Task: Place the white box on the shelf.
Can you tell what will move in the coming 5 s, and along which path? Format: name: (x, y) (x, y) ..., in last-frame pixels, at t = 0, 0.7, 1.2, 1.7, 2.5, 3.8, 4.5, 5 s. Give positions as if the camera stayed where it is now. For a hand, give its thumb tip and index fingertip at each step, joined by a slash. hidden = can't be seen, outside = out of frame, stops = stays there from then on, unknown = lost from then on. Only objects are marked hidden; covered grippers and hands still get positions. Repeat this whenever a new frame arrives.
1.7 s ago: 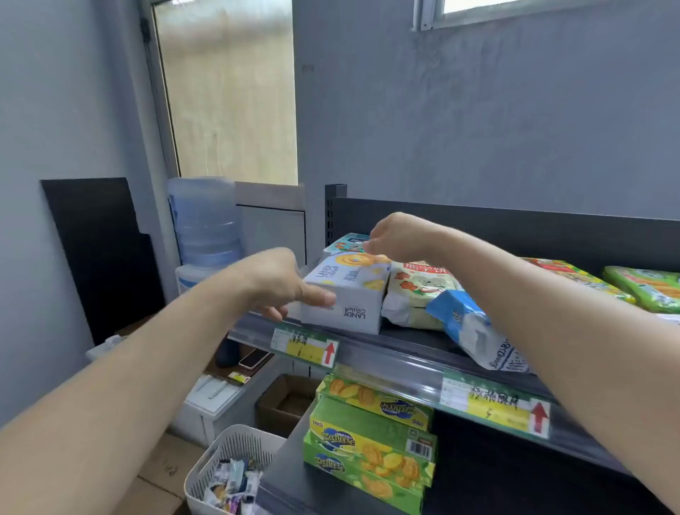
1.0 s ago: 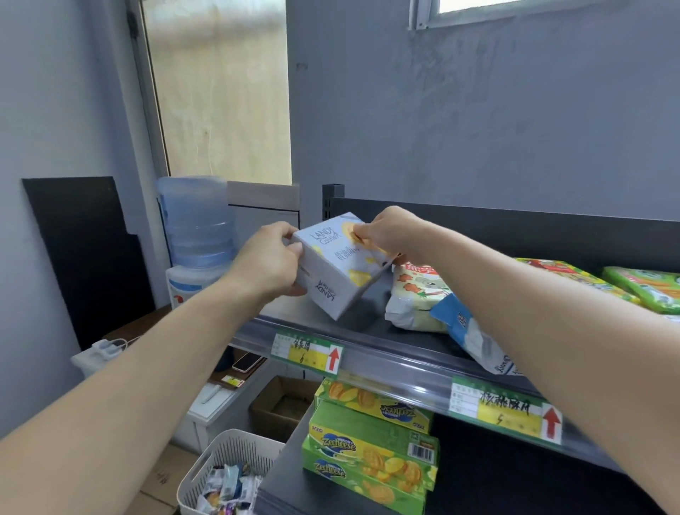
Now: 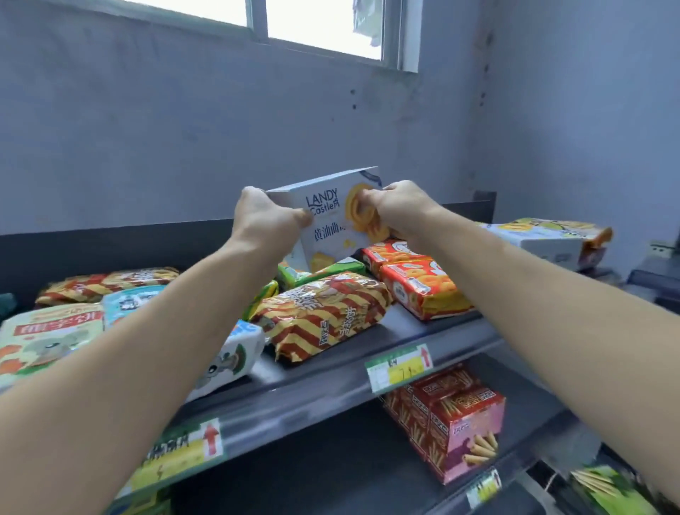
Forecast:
white Landy Castle cookie box: (331, 218) (431, 222) (416, 209) (373, 201) (379, 222) (328, 249) (317, 260) (317, 260)
left hand: (310, 209)/(283, 199) (408, 216)/(390, 198) (389, 200)/(372, 181) (345, 195)/(325, 173) (350, 241)/(334, 220) (295, 244)/(279, 233) (277, 237)/(269, 241) (294, 247)/(289, 252)
right hand: (357, 194)/(362, 202) (436, 203)/(435, 213) (421, 195)/(420, 201) (383, 195)/(383, 202) (390, 213)/(394, 217) (353, 245)/(354, 246) (322, 221)/(315, 227) (320, 245)/(319, 248)

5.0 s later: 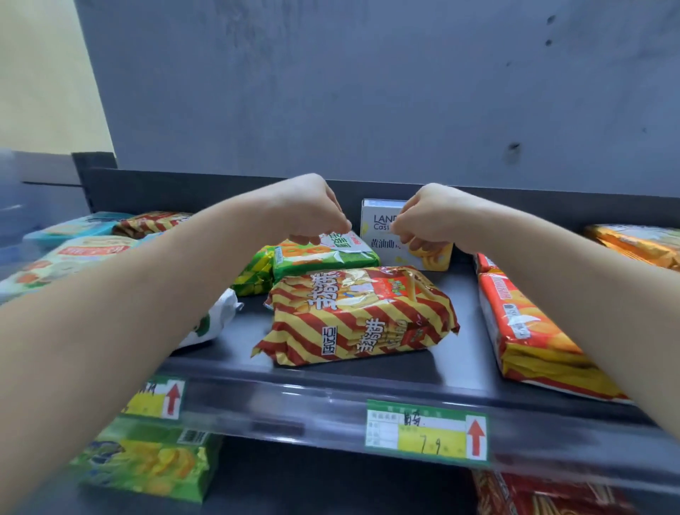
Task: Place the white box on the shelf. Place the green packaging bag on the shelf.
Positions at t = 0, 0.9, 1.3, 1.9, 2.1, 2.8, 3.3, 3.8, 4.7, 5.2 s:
green ring-biscuit bag: (324, 256) (322, 238) (331, 221) (362, 182) (345, 177) (72, 154) (25, 154) (33, 166) (23, 150) (63, 201)
left hand: (350, 222)/(347, 226) (289, 251)/(283, 243) (269, 224)/(274, 217) (295, 205)/(299, 199) (265, 195)/(259, 190) outside outside outside outside outside
right hand: (393, 226)/(396, 229) (336, 215)/(348, 222) (334, 187)/(334, 179) (357, 123)/(394, 116) (334, 105)/(352, 121) (16, 84)/(40, 114) outside outside outside (10, 181)/(14, 188)

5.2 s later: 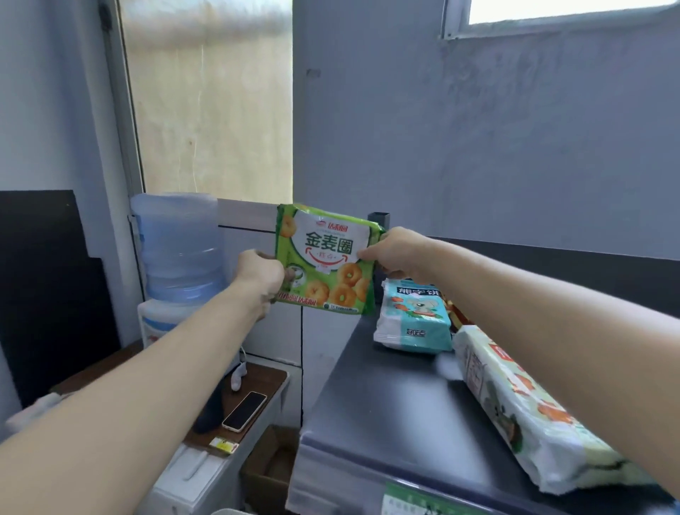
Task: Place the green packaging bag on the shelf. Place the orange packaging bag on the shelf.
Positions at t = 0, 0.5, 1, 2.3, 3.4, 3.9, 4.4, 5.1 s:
green ring-biscuit bag: (325, 259) (398, 273) (433, 280) (424, 268) stops
left hand: (294, 274)/(282, 263) (367, 286)/(358, 272) (401, 294)/(389, 282) (577, 261)/(573, 241) unknown
right hand: (358, 250)/(360, 258) (432, 261)/(440, 265) (473, 273)/(476, 272) (643, 250)/(648, 251) unknown

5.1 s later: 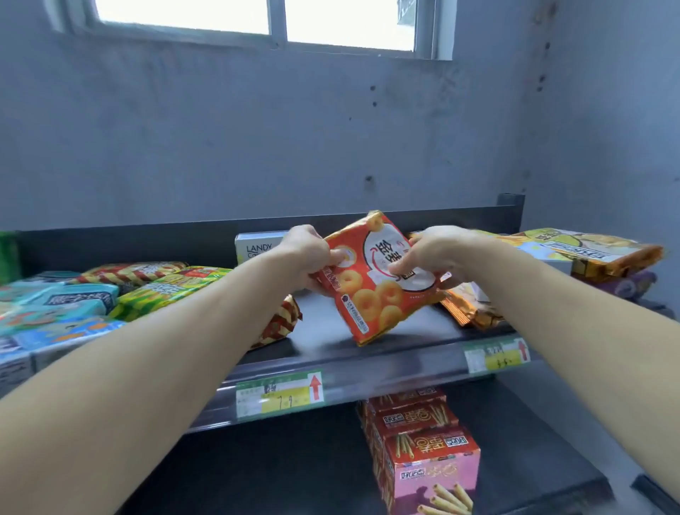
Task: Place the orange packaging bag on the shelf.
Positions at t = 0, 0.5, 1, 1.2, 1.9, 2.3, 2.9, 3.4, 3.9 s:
orange ring-biscuit bag: (376, 276) (342, 219) (245, 192) (95, 181) outside outside outside outside outside
left hand: (345, 255)/(333, 250) (291, 226)/(285, 227) (206, 203)/(205, 197) (65, 195)/(54, 184) outside outside outside outside outside
right hand: (384, 271)/(401, 266) (371, 227)/(361, 218) (301, 199)/(285, 175) (177, 187)/(159, 160) outside outside outside outside (34, 243)/(71, 234)

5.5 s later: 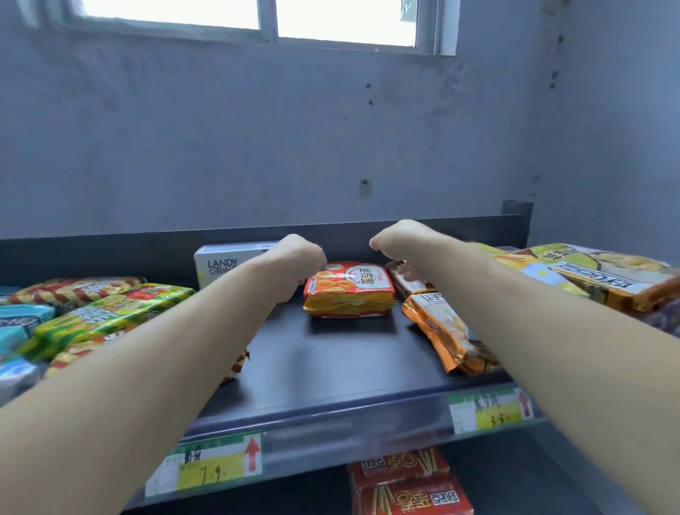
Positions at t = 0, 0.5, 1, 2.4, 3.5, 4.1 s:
orange ring-biscuit bag: (348, 289) (350, 289) (365, 246) outside outside outside

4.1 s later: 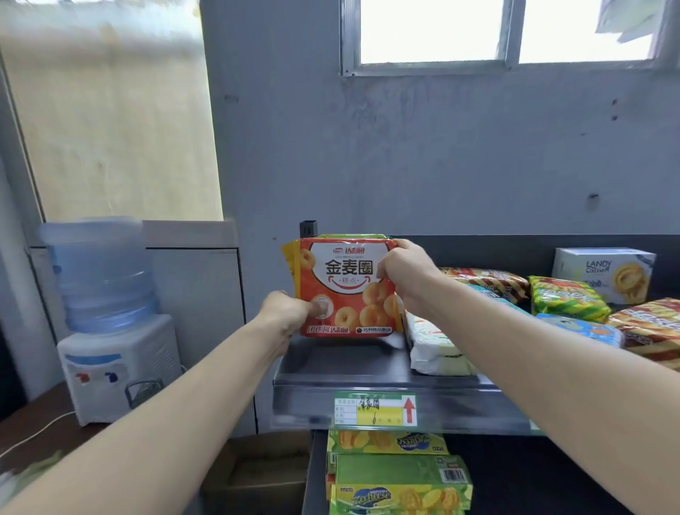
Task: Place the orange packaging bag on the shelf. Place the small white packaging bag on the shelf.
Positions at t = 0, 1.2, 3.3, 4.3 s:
orange ring-biscuit bag: (343, 288) (357, 288) (360, 274) hidden
small cream-white koala biscuit bag: (438, 346) (438, 346) (456, 289) outside
left hand: (331, 300)/(311, 300) (332, 270)/(315, 257) (438, 289)/(439, 273) outside
right hand: (379, 272)/(372, 252) (404, 246)/(404, 235) (486, 279)/(464, 273) outside

